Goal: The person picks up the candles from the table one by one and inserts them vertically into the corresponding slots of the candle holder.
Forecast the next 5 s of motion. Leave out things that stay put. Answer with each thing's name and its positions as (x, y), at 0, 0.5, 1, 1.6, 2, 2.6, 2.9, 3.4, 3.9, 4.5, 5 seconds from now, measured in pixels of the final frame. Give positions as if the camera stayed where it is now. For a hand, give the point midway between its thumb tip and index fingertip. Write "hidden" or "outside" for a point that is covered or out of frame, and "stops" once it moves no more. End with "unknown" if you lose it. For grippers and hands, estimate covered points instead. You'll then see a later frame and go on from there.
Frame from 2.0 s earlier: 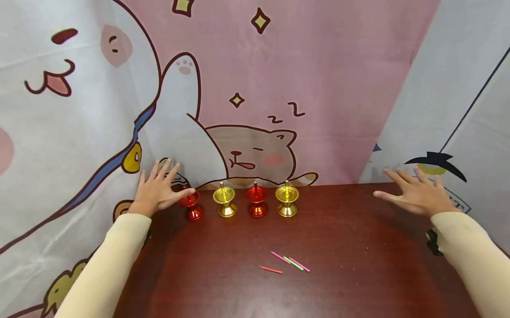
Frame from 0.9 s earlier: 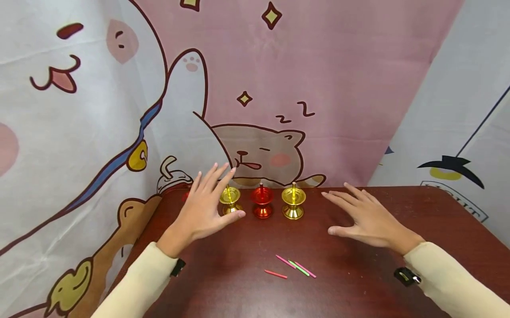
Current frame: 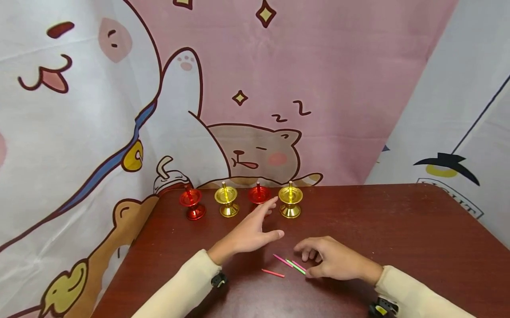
gold candle holder: (291, 201) (291, 201) (291, 201) (291, 201) (291, 201) (291, 201) (291, 202) (294, 207) (298, 213) (308, 218) (311, 220)
pink candle: (300, 266) (300, 266) (303, 266) (304, 267) (305, 268) (307, 268) (314, 268) (318, 264) (321, 236) (321, 203) (319, 191)
left hand: (286, 215) (291, 205) (292, 202) (296, 197) (297, 195) (296, 195) (296, 195) (301, 199) (308, 206) (317, 212) (319, 214)
right hand: (305, 264) (309, 270) (313, 271) (316, 273) (317, 272) (322, 272) (330, 273) (334, 269) (334, 245) (328, 213) (323, 199)

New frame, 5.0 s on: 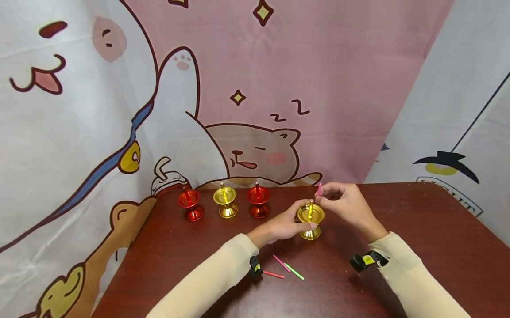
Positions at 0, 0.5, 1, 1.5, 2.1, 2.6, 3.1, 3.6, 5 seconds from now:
gold candle holder: (311, 220) (313, 222) (313, 222) (312, 223) (313, 222) (317, 223) (325, 223) (332, 224) (346, 224)
pink candle: (319, 192) (317, 192) (316, 195) (316, 195) (316, 196) (321, 196) (329, 196) (339, 196) (354, 196)
left hand: (319, 214) (322, 216) (323, 216) (322, 218) (294, 219) (259, 204) (253, 198) (258, 195) (264, 195)
right hand: (322, 199) (321, 199) (324, 201) (312, 209) (309, 217) (313, 218) (322, 218) (330, 218) (360, 218)

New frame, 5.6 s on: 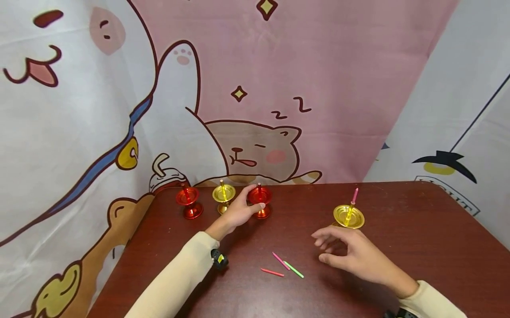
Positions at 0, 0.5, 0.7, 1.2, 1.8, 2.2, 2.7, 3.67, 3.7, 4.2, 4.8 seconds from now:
red candle holder: (260, 201) (264, 205) (267, 209) (271, 212) (273, 213) (273, 213) (277, 215) (294, 220) (294, 220) stops
green candle: (294, 269) (294, 269) (294, 269) (292, 267) (294, 265) (299, 262) (303, 231) (299, 193) stops
left hand: (266, 195) (271, 200) (273, 202) (278, 206) (280, 208) (280, 208) (284, 209) (300, 214) (301, 214) (304, 215) (306, 216)
right hand: (321, 249) (307, 266) (302, 269) (301, 274) (306, 272) (315, 269) (312, 241) (305, 201) (306, 200) (308, 201) (306, 206)

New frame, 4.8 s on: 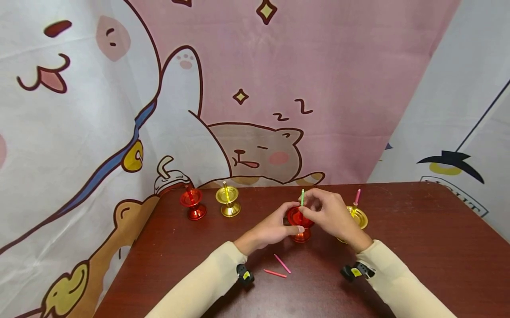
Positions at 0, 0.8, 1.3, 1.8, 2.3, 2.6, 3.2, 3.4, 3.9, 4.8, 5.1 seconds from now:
red candle holder: (300, 223) (312, 224) (322, 224) (325, 223) stops
gold candle holder: (229, 201) (229, 201) (229, 201) (229, 201) (229, 201) (229, 201) (228, 202) (229, 201) (230, 202) (244, 208) (247, 211)
green candle: (302, 198) (313, 198) (324, 198) (327, 198) (328, 196) stops
left hand: (308, 217) (318, 218) (328, 219) (327, 217) (287, 207) (247, 192) (233, 191) (232, 191) (232, 193) (249, 201) (253, 203)
right hand: (308, 207) (329, 217) (331, 221) (329, 220) (330, 216) (331, 215) (340, 221) (330, 234) (302, 255) (287, 267) (290, 267)

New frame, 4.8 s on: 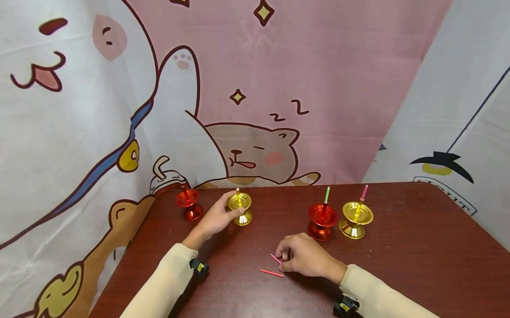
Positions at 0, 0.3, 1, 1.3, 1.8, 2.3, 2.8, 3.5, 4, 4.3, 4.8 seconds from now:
gold candle holder: (241, 208) (245, 211) (249, 213) (252, 213) (254, 215) (256, 215) (259, 216) (268, 218) (273, 219) (275, 220) (277, 221)
pink candle: (277, 259) (277, 260) (281, 262) (282, 266) (282, 264) (277, 256) (279, 228) (278, 199) (277, 191) stops
left hand: (246, 201) (250, 203) (255, 205) (257, 206) (260, 207) (262, 207) (266, 207) (275, 210) (279, 212) (282, 213) (284, 214)
right hand: (284, 266) (287, 266) (296, 265) (299, 266) (299, 266) (289, 259) (290, 237) (284, 210) (281, 199) stops

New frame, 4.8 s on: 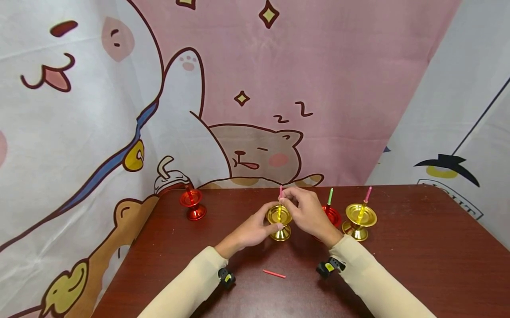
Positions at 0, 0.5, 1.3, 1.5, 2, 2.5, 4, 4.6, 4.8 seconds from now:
gold candle holder: (280, 222) (279, 221) (280, 222) (280, 222) (282, 222) (285, 222) (291, 222) stops
pink candle: (280, 193) (280, 193) (280, 195) (280, 195) (281, 195) (285, 195) (291, 196) stops
left hand: (287, 215) (287, 215) (287, 215) (287, 215) (289, 215) (293, 215) (235, 196) (189, 189) (185, 190)
right hand: (286, 200) (286, 200) (286, 202) (289, 206) (294, 246) (284, 274) (286, 278) (288, 282) (288, 282)

